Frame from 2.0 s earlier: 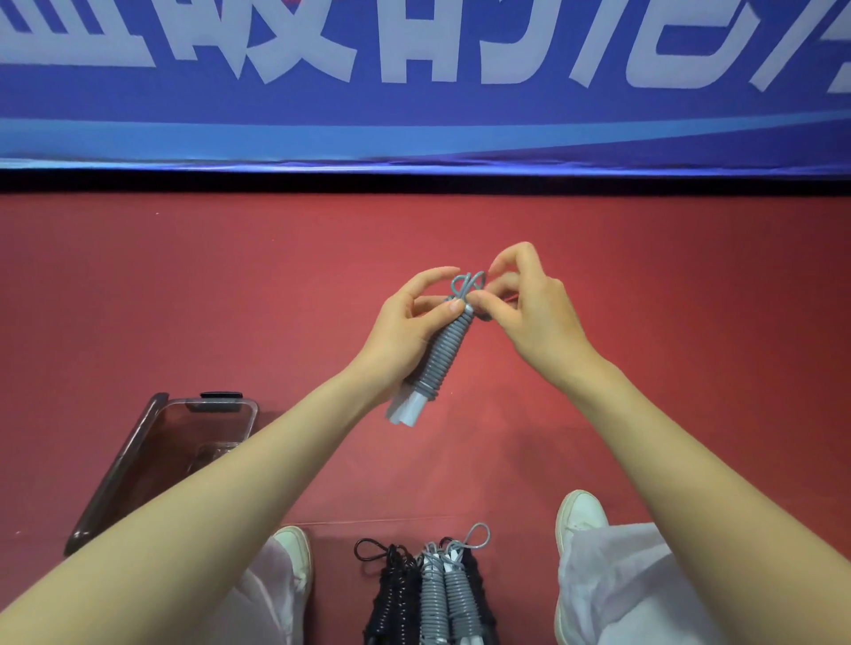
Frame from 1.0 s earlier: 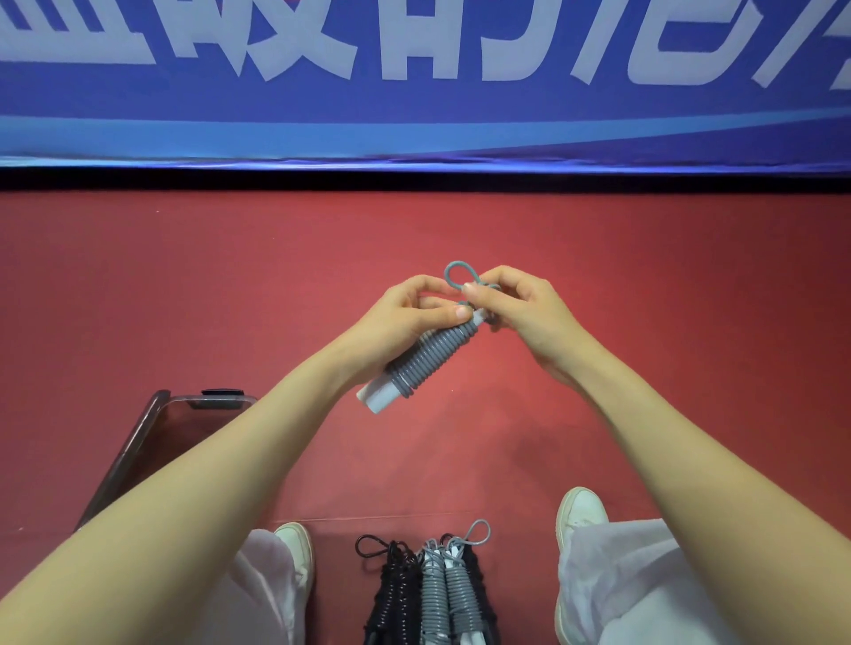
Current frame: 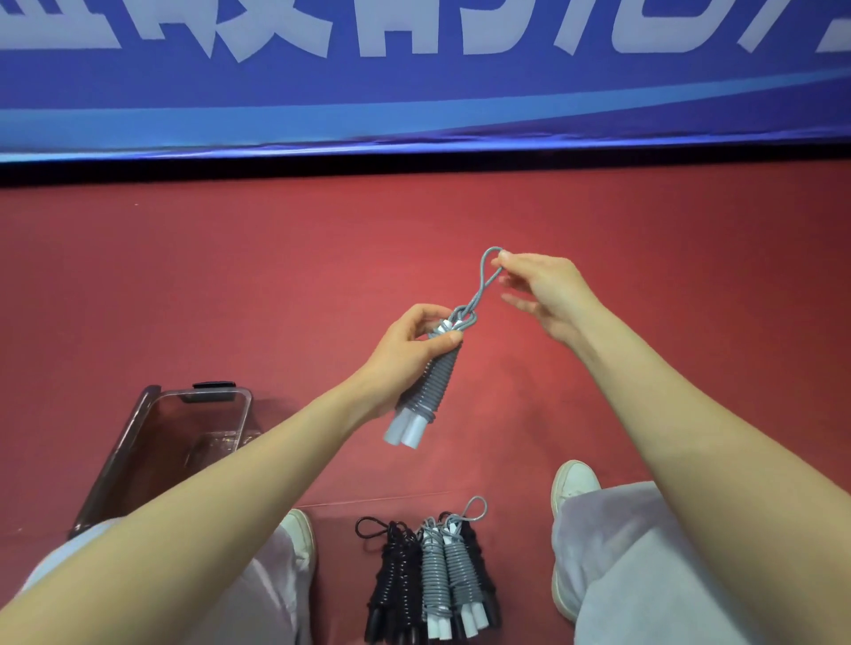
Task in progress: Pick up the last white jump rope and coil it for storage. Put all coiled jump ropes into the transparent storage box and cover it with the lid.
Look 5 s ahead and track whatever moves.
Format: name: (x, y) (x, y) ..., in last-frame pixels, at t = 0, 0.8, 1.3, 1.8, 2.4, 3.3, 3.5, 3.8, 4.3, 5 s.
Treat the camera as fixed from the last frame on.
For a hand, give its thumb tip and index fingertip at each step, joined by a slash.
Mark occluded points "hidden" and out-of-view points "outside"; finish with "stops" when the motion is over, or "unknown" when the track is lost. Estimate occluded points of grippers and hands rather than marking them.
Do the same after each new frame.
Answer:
gray jump rope with white handles: (431, 376) (437, 390) (459, 551) (447, 544) (353, 361) (199, 433) (197, 443) (217, 458) (203, 461) (222, 463)
black jump rope: (408, 585) (408, 585) (407, 571) (393, 548) (314, 361) (164, 440) (166, 450) (183, 453) (185, 453) (196, 458)
left hand: (462, 336)/(457, 320) (428, 379)/(423, 359) (418, 566)/(409, 546) (402, 542)/(393, 538) (320, 377)/(323, 355) (176, 452)/(160, 442) (180, 463)/(168, 452) (184, 469)/(179, 456) (181, 465)/(173, 446) (359, 438)/(370, 418)
right hand: (496, 257)/(492, 260) (436, 398)/(439, 355) (462, 565)/(460, 536) (446, 554)/(445, 525) (353, 372)/(360, 344) (191, 440)/(201, 414) (193, 449)/(202, 423) (205, 465)/(231, 439) (202, 458)/(206, 430) (413, 441)/(424, 408)

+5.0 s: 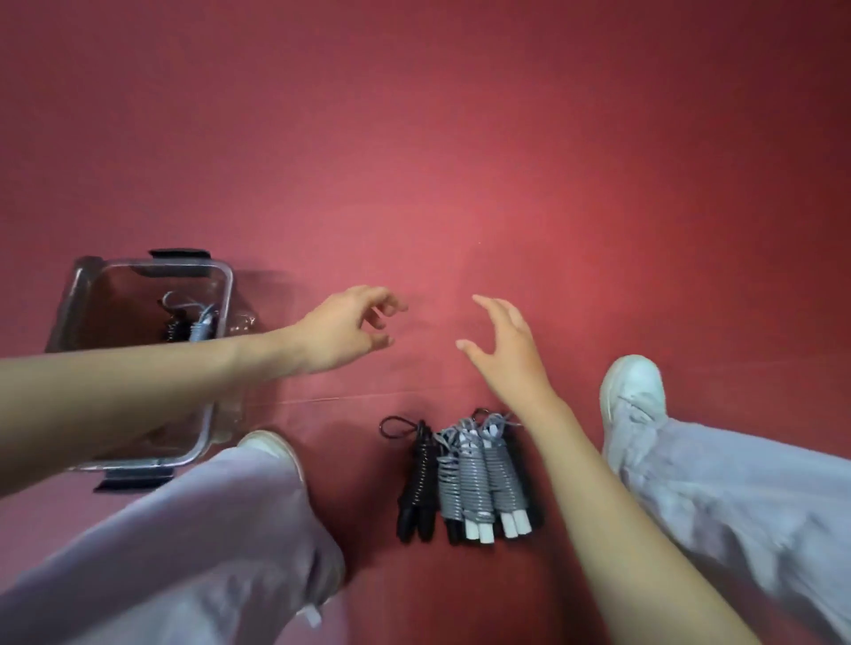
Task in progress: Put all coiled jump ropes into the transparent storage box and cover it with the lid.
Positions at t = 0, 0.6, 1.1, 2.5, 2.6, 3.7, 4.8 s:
gray jump rope with white handles: (475, 481) (475, 473) (476, 468) (132, 352) (139, 351) (173, 367) (173, 367)
gray jump rope with white handles: (503, 477) (486, 457) (490, 451) (222, 340) (227, 346) hidden hidden
black jump rope: (419, 484) (419, 484) (419, 484) (419, 484) (419, 484) (419, 484) (426, 467)
black jump rope: (525, 479) (525, 479) (525, 479) (525, 479) (525, 479) (525, 479) (505, 458)
left hand: (390, 340)/(402, 311) (489, 502)/(458, 473) (490, 497)/(475, 469) (157, 371)/(128, 347) (164, 370)/(136, 342) (247, 302)/(250, 237) (438, 491)/(407, 456)
right hand: (459, 341)/(473, 297) (505, 495)/(511, 425) (508, 482)/(527, 412) (181, 343)/(183, 336) (189, 352)/(196, 340) (361, 282)/(358, 219) (507, 485)/(505, 420)

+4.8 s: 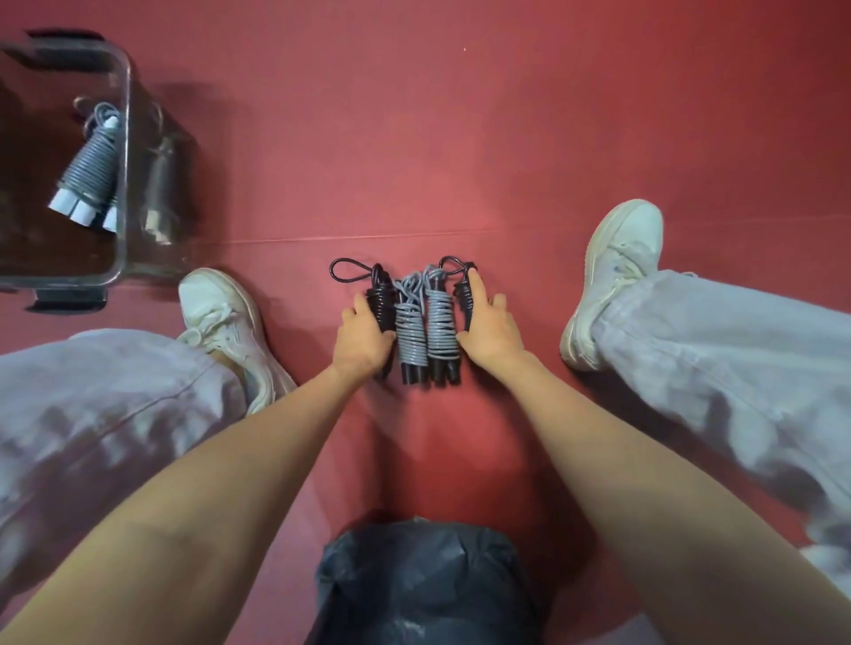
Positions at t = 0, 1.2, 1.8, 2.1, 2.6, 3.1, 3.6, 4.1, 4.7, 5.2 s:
black jump rope: (380, 313) outside (31, 129) (74, 149) (76, 151) (67, 154) (58, 158) (58, 158) (58, 158) hidden
black jump rope: (468, 309) outside (7, 113) (73, 118) (105, 135) (107, 159) stops
gray jump rope with black handles: (411, 328) (411, 328) (411, 328) (411, 328) (411, 328) (411, 328) (411, 328) (410, 327) (392, 277) outside
gray jump rope with black handles: (441, 327) (441, 327) (441, 327) (441, 327) (441, 327) (441, 327) (441, 327) (439, 325) (425, 272) outside
left hand: (392, 336)/(364, 302) (15, 17)/outside (35, 159)/(6, 119) (69, 165)/(40, 135) (70, 198)/(47, 148) (32, 134)/(14, 93) (281, 147)/(287, 94) (415, 336)/(384, 315) (405, 299)/(390, 278) outside
right hand: (465, 333)/(471, 268) (186, 27)/outside (17, 128)/(11, 88) (82, 162)/(83, 131) (118, 187)/(111, 151) (75, 114)/(37, 28) (424, 123)/(445, 30) (435, 331)/(465, 268) (411, 301)/(436, 240) (173, 14)/outside

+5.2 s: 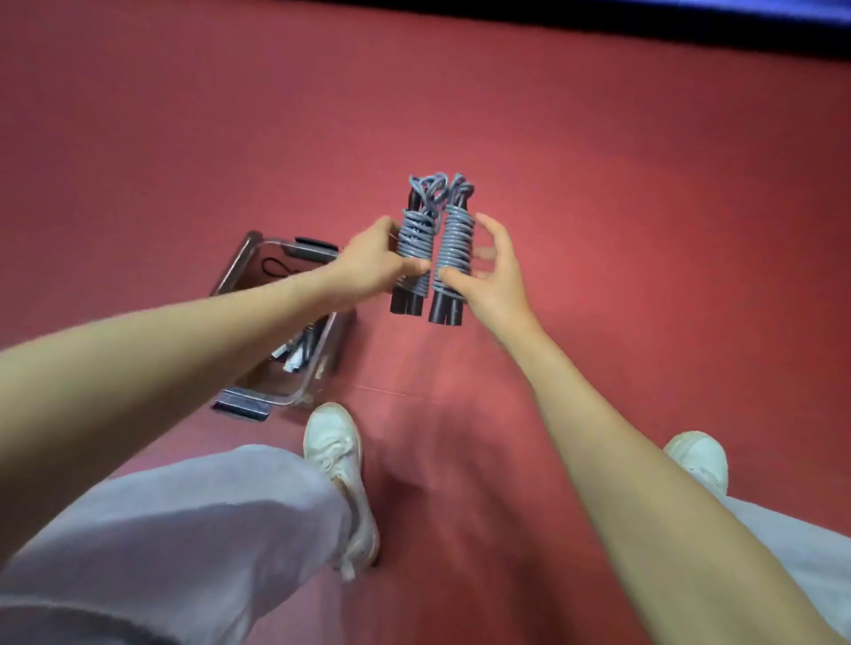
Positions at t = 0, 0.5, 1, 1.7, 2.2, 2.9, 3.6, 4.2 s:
gray jump rope with black handles: (415, 249) (254, 291) (262, 289) (269, 302) (257, 303) hidden hidden hidden
gray jump rope with black handles: (453, 254) (312, 278) (292, 291) (295, 311) (293, 310) hidden hidden hidden
transparent storage box: (279, 326) (279, 326) (279, 326) (279, 326) (279, 326) (279, 326) (280, 325) (390, 273)
tinted transparent box lid: (230, 275) (230, 275) (230, 275) (230, 275) (204, 299) (240, 295) (276, 316) (391, 268)
left hand: (429, 266)/(409, 241) (266, 310)/(246, 289) (263, 310)/(246, 286) (274, 309)/(259, 280) (231, 291)/(217, 268) (283, 309)/(271, 296) (305, 335)/(259, 322) (384, 300)/(377, 255)
right hand: (439, 279)/(472, 224) (289, 290)/(314, 236) (278, 309)/(305, 284) (327, 313)/(299, 279) (311, 279)/(292, 257) (292, 240)/(303, 212) (341, 270)/(341, 253) (458, 284)/(499, 271)

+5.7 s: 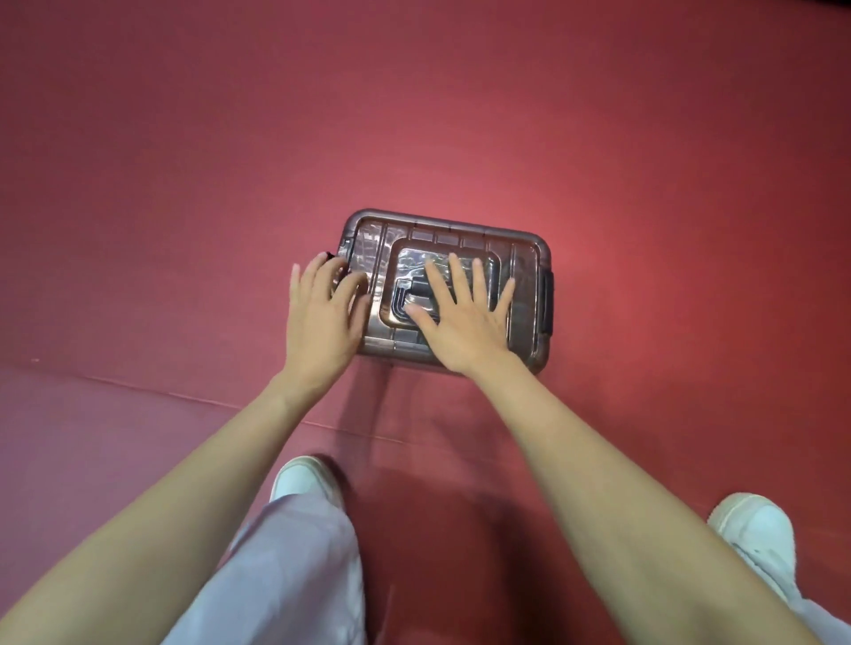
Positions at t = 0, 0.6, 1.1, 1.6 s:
transparent storage box: (443, 297) (438, 297) (447, 297) (545, 309)
tinted transparent box lid: (443, 289) (442, 289) (447, 287) (534, 300)
left hand: (360, 295)/(356, 280) (348, 290)/(334, 271) (429, 310)/(380, 263) (514, 334)/(478, 275)
right hand: (410, 300)/(430, 257) (409, 303)/(432, 261) (475, 310)/(488, 274) (566, 328)/(580, 291)

